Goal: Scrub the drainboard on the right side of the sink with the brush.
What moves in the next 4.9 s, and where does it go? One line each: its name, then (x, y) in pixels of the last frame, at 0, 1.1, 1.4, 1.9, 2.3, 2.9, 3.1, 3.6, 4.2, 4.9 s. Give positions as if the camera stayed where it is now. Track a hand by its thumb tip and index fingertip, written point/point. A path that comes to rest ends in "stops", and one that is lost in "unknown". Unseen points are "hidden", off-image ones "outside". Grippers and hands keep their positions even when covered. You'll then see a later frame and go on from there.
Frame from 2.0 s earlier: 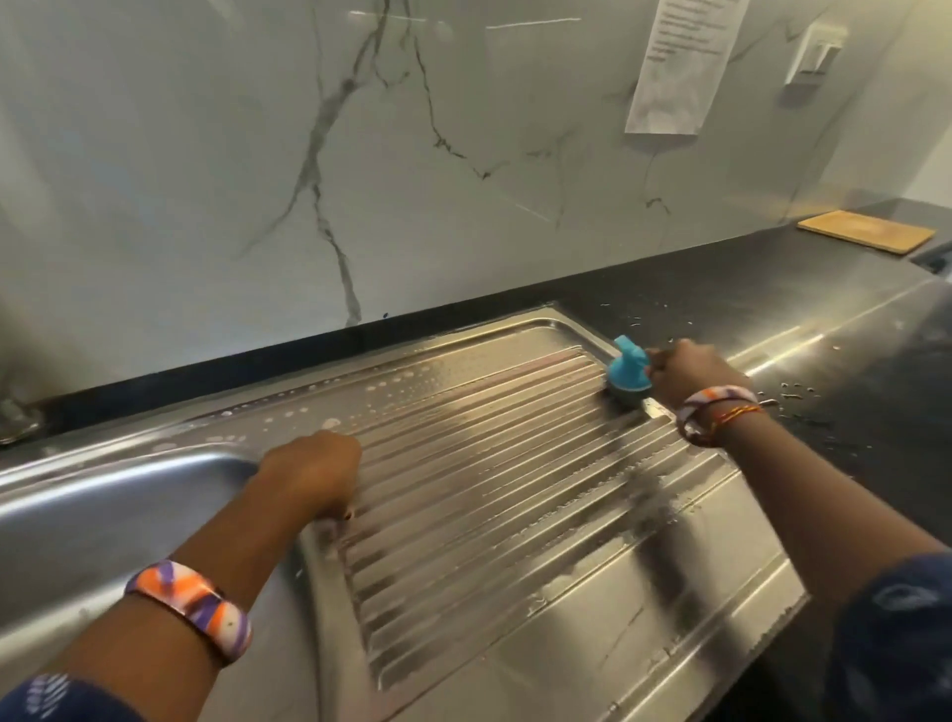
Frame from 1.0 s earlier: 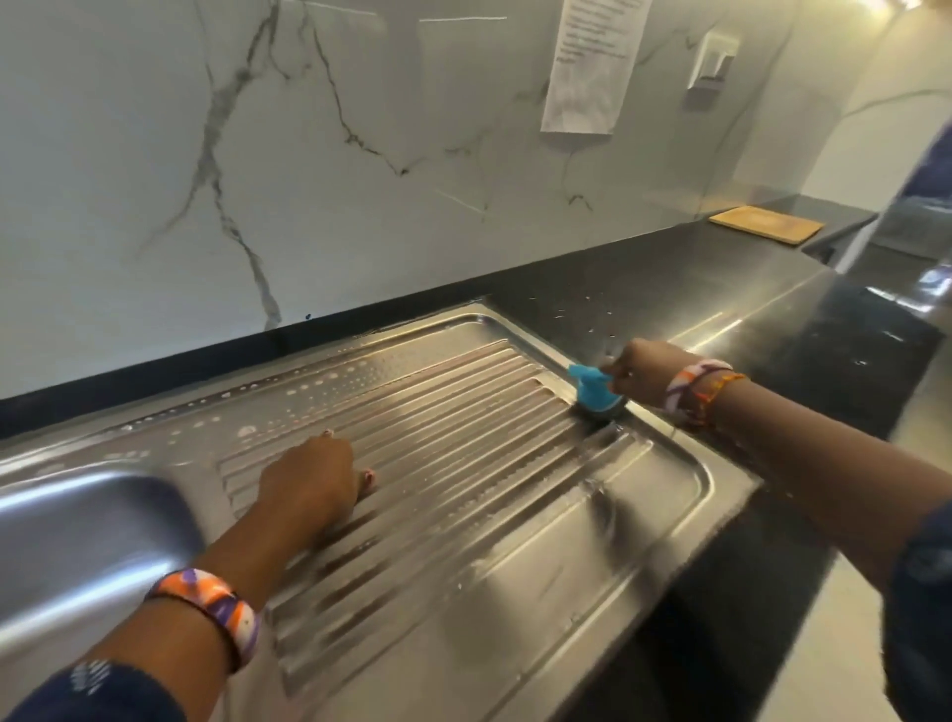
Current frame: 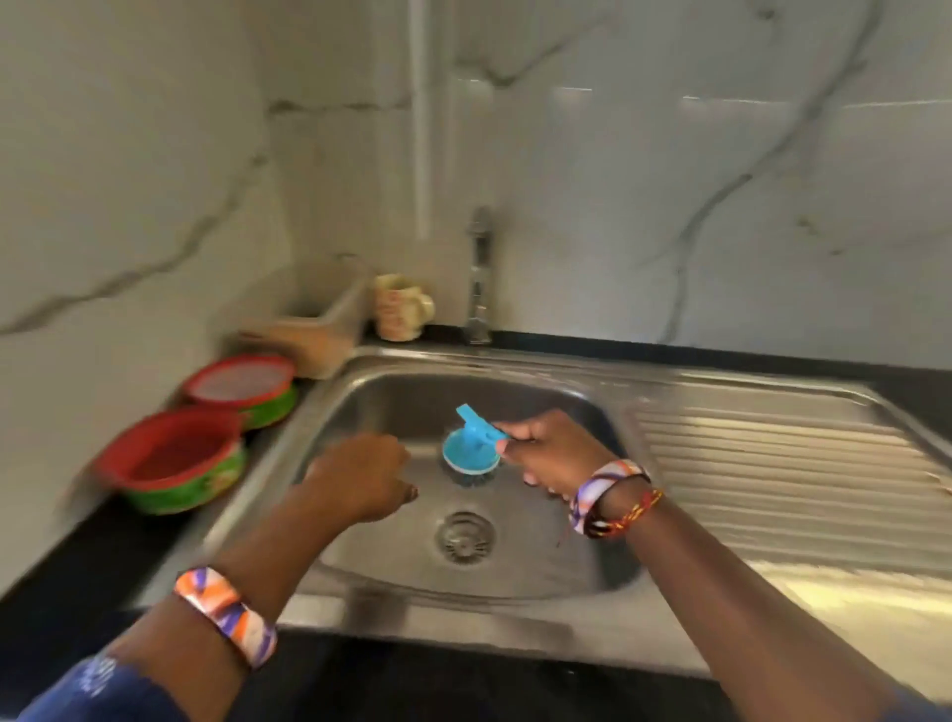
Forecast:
blue dish brush: (476, 441) (205, 307) (221, 347) (457, 329) (890, 580) outside (793, 590) outside (800, 573) (677, 496)
left hand: (421, 482)/(409, 447) (231, 406)/(214, 409) (235, 408)/(219, 412) (438, 453)/(429, 425) (634, 542)/(626, 533) (562, 603)/(560, 597) (558, 604)/(557, 594) (560, 605)/(559, 597) (557, 605)/(552, 596) (559, 606)/(549, 597)
right hand: (498, 436)/(481, 421) (237, 299)/(227, 291) (241, 339)/(239, 336) (519, 349)/(500, 340) (932, 602)/(921, 614) outside (819, 598)/(794, 582) outside (853, 584)/(833, 578) (702, 507)/(697, 496)

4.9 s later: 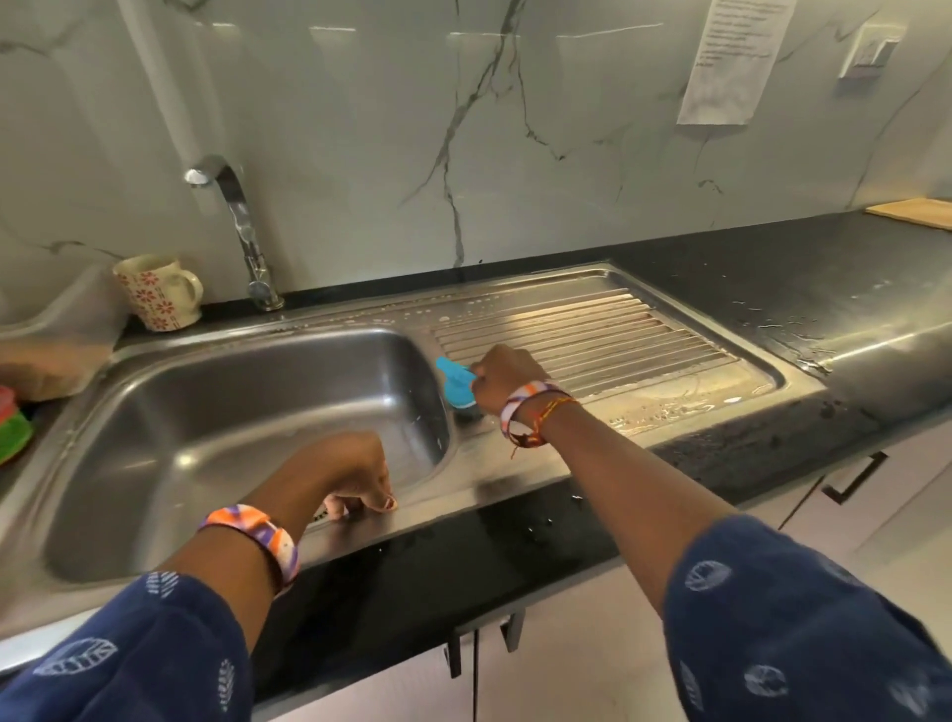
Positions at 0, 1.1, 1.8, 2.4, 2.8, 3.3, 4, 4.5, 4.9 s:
blue dish brush: (460, 383) (706, 363) (691, 349) (589, 375) (750, 339) (563, 424) (501, 454) (556, 432) (716, 381)
left hand: (387, 509)/(382, 507) (500, 416)/(482, 412) (492, 400)/(483, 391) (496, 411)/(484, 390) (504, 412)/(485, 393) (508, 407)/(487, 395) (471, 425)/(481, 401) (466, 428)/(474, 413) (464, 422)/(481, 399)
right hand: (476, 383)/(478, 378) (738, 354)/(742, 367) (729, 335)/(726, 341) (628, 356)/(615, 358) (779, 336)/(790, 340) (594, 415)/(589, 419) (580, 428)/(592, 438) (594, 420)/(596, 430) (742, 371)/(757, 378)

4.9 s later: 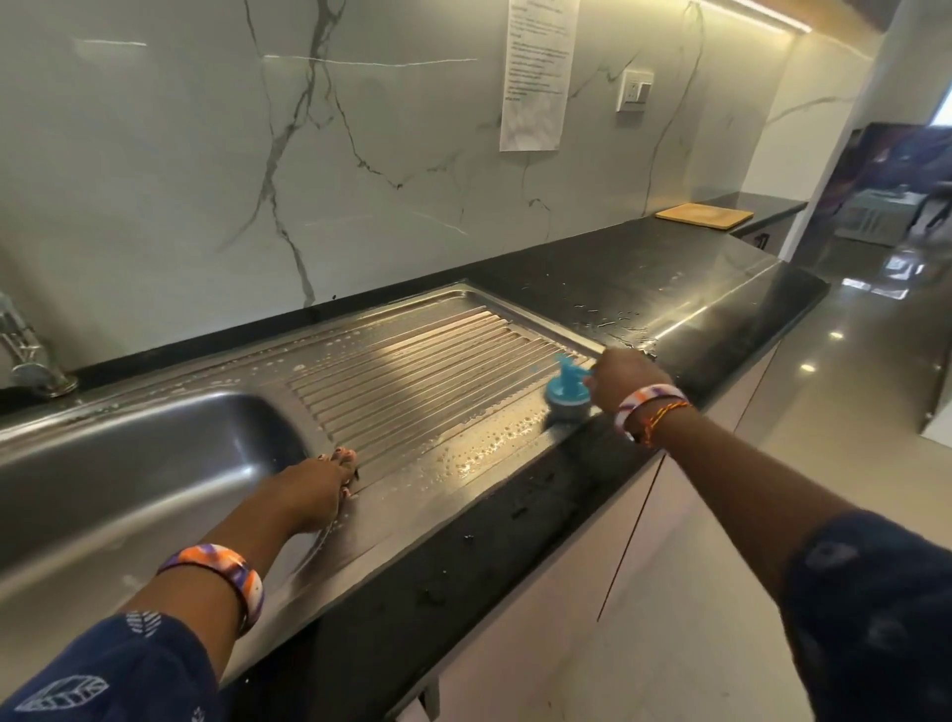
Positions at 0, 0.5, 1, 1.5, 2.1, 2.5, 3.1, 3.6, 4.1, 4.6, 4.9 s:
blue dish brush: (571, 386) (473, 436) (625, 347) (499, 294) (575, 334) (485, 291) (533, 297) (659, 350) (468, 453) outside outside
left hand: (338, 481)/(355, 449) (384, 462)/(359, 456) (433, 395)/(402, 402) (459, 371)/(428, 364) (466, 365)/(432, 352) (467, 364)/(435, 349) (468, 362)/(437, 348) (436, 386)/(413, 369) (258, 557)/(225, 550) outside outside
right hand: (590, 373)/(603, 376) (507, 414)/(515, 418) (634, 348)/(646, 346) (506, 286)/(509, 284) (576, 321)/(583, 324) (486, 281)/(492, 280) (543, 286)/(550, 292) (675, 339)/(683, 350) (480, 432)/(488, 440) outside outside

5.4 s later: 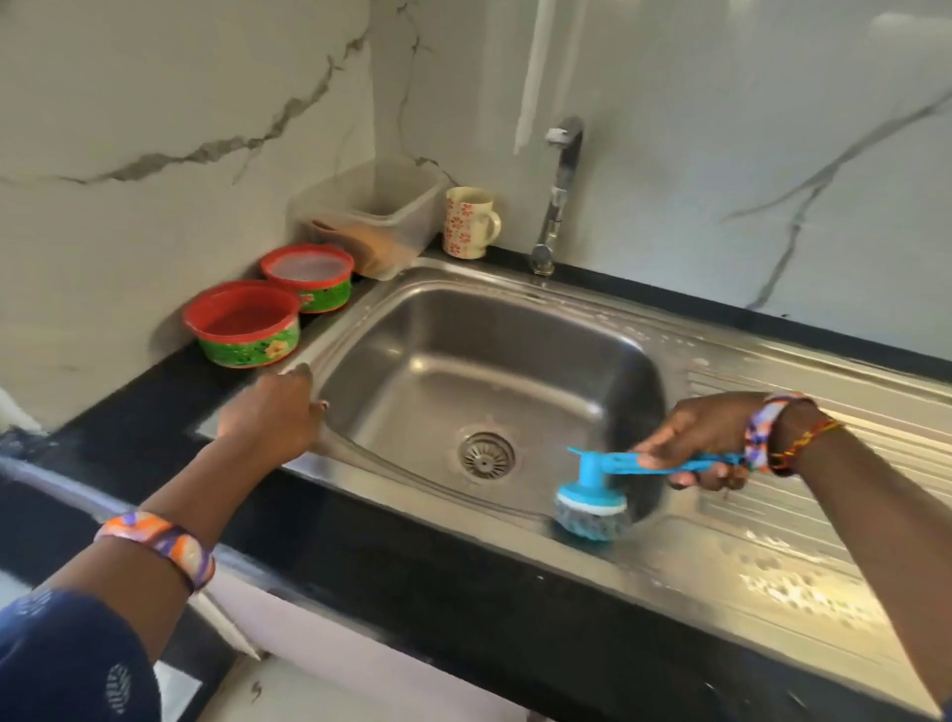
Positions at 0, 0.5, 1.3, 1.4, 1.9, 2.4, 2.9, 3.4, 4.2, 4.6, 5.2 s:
blue dish brush: (593, 485) (557, 486) (322, 259) (314, 238) (301, 252) (306, 217) (551, 444) (406, 433) (342, 414) (625, 510) (384, 428)
left hand: (319, 397)/(302, 383) (387, 385)/(370, 365) (296, 287)/(289, 286) (297, 287)/(287, 288) (292, 288)/(282, 291) (282, 283)/(268, 263) (295, 432)/(224, 413) (273, 461)/(209, 450) (278, 455)/(211, 446) (273, 462)/(209, 445) (272, 468)/(215, 435)
right hand: (634, 473)/(636, 479) (586, 460)/(567, 461) (354, 245)/(354, 255) (350, 235)/(350, 241) (319, 239)/(312, 229) (331, 223)/(328, 230) (613, 437)/(586, 435) (441, 428)/(424, 420) (377, 405)/(353, 392) (668, 504)/(620, 498) (419, 421)/(392, 413)

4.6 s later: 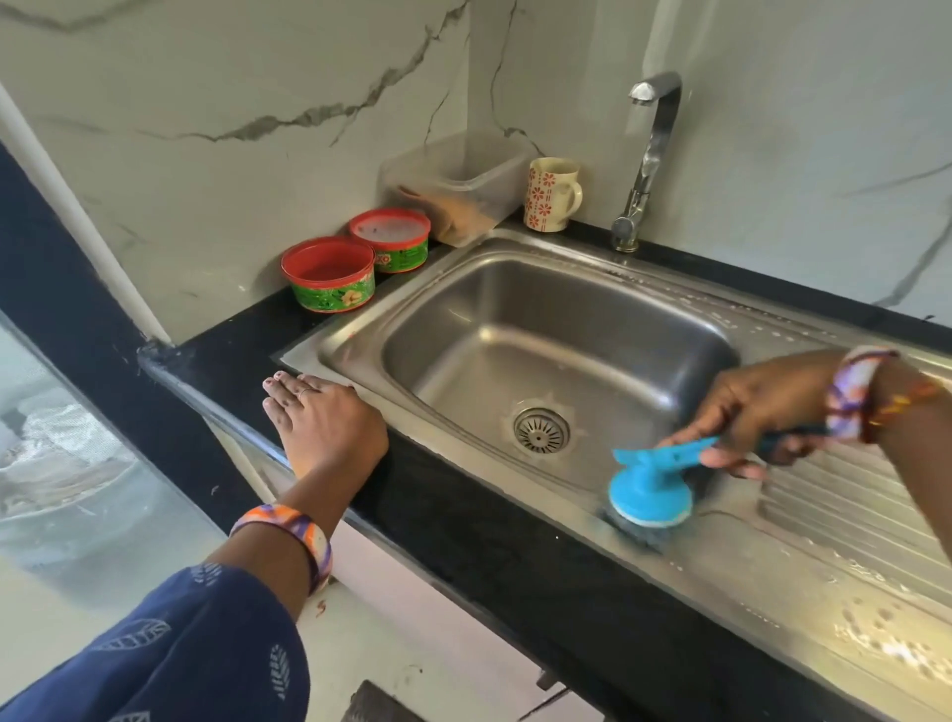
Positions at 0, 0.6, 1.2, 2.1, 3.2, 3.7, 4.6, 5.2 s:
blue dish brush: (652, 482) (428, 373) (514, 449) (511, 415) (379, 350) (618, 468) (654, 481) (605, 460)
left hand: (332, 392)/(285, 369) (331, 397)/(290, 362) (319, 406)/(280, 366) (321, 405)/(284, 366) stops
right hand: (697, 480)/(652, 472) (460, 371)/(439, 362) (549, 439)/(517, 427) (526, 403)/(500, 384) (400, 339)/(394, 340) (638, 449)/(607, 447) (696, 469)/(667, 467) (652, 456)/(618, 447)

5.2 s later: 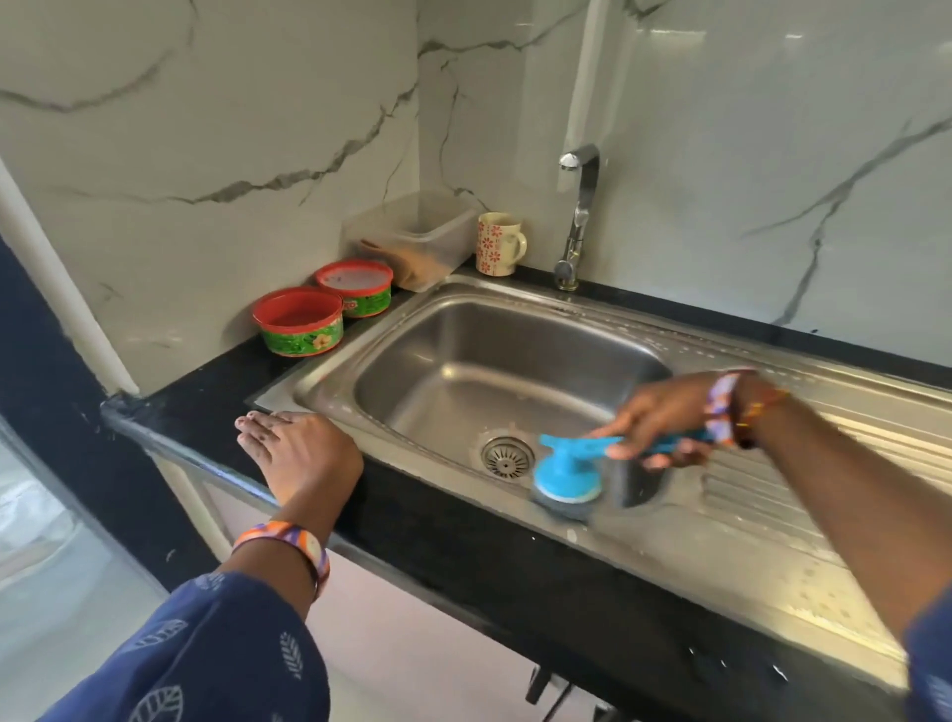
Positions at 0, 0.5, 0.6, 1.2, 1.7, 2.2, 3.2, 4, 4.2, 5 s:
blue dish brush: (570, 466) (495, 455) (448, 440) (586, 475) (538, 456) (522, 449) (339, 353) (357, 270) (355, 227) (317, 360)
left hand: (303, 437)/(260, 413) (308, 439)/(264, 414) (307, 440)/(264, 412) (312, 439)/(269, 411) (308, 442)/(265, 413) (310, 440)/(277, 417) (269, 401)/(260, 410) (341, 284)/(329, 293) (341, 279)/(331, 290) (249, 376)/(235, 348)
right hand: (608, 457)/(579, 454) (527, 449)/(501, 437) (485, 435)/(462, 421) (629, 466)/(606, 466) (598, 449)/(586, 455) (557, 445)/(535, 438) (355, 342)/(352, 344) (366, 268)/(363, 257) (369, 229)/(365, 227) (360, 362)/(337, 336)

